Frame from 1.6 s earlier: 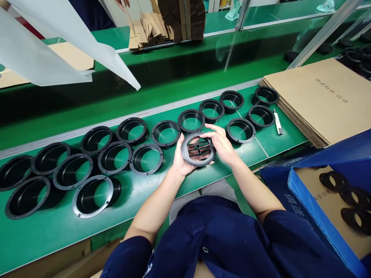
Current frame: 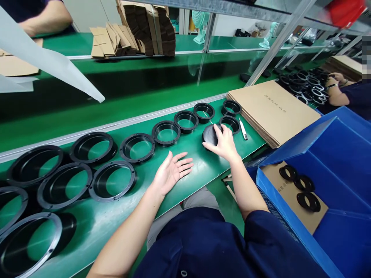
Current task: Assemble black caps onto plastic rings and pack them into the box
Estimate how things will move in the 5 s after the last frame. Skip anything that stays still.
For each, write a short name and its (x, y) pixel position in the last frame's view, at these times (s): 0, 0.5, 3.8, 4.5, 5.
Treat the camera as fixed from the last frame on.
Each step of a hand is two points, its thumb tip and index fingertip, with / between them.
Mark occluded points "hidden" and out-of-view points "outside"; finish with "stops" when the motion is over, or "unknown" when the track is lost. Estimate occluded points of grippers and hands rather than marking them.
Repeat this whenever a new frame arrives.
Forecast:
black louvered cap: (211, 135) (201, 145) hidden (282, 157) (282, 157)
black plastic ring: (210, 140) (199, 150) hidden (282, 157) (282, 157)
black plastic ring: (230, 124) (230, 124) (230, 124) (225, 126) (203, 127)
black plastic ring: (113, 181) (113, 181) (113, 181) (126, 173) (138, 169)
right hand: (203, 143)/(214, 125) (194, 145)/(200, 127) (124, 253)/(112, 235) (208, 129)/(213, 123) (187, 141)/(189, 132)

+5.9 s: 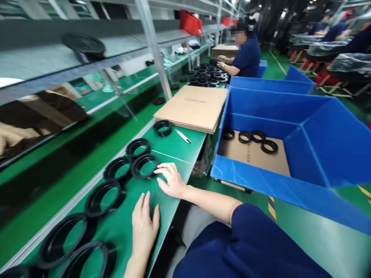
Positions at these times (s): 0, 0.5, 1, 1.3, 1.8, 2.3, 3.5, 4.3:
right hand: (155, 179)/(153, 174) (86, 220)/(74, 227) (101, 220)/(88, 228) (101, 219)/(86, 232) (103, 219)/(92, 231) (104, 218)/(94, 230) (116, 217)/(111, 221) (105, 218)/(94, 231)

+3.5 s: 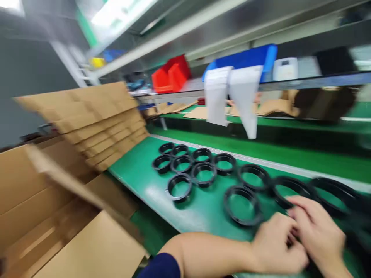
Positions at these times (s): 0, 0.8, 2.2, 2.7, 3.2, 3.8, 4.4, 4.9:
left hand: (308, 258)/(305, 245) (292, 231)/(295, 225) (293, 229)/(292, 222) (294, 231)/(288, 220) (295, 233)/(290, 222) (294, 233)/(288, 219) (292, 233)/(285, 218) (299, 238)/(282, 220)
right hand: (297, 209)/(286, 202) (291, 197)/(278, 192) stops

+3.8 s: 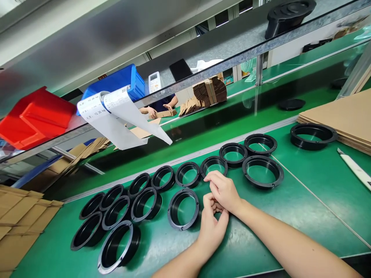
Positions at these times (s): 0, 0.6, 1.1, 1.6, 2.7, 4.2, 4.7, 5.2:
left hand: (226, 208)/(220, 200) (225, 208)/(219, 200) (228, 211)/(220, 202) (228, 216)/(221, 206) (228, 216)/(220, 205) (229, 211)/(216, 198) (229, 214)/(217, 199) (233, 219)/(220, 201)

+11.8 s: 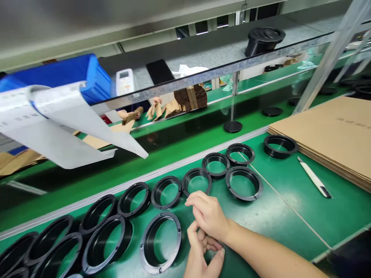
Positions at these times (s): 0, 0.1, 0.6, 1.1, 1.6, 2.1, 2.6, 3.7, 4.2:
left hand: (220, 246)/(202, 224) (219, 244)/(201, 223) (222, 247)/(205, 224) (223, 254)/(208, 226) stops

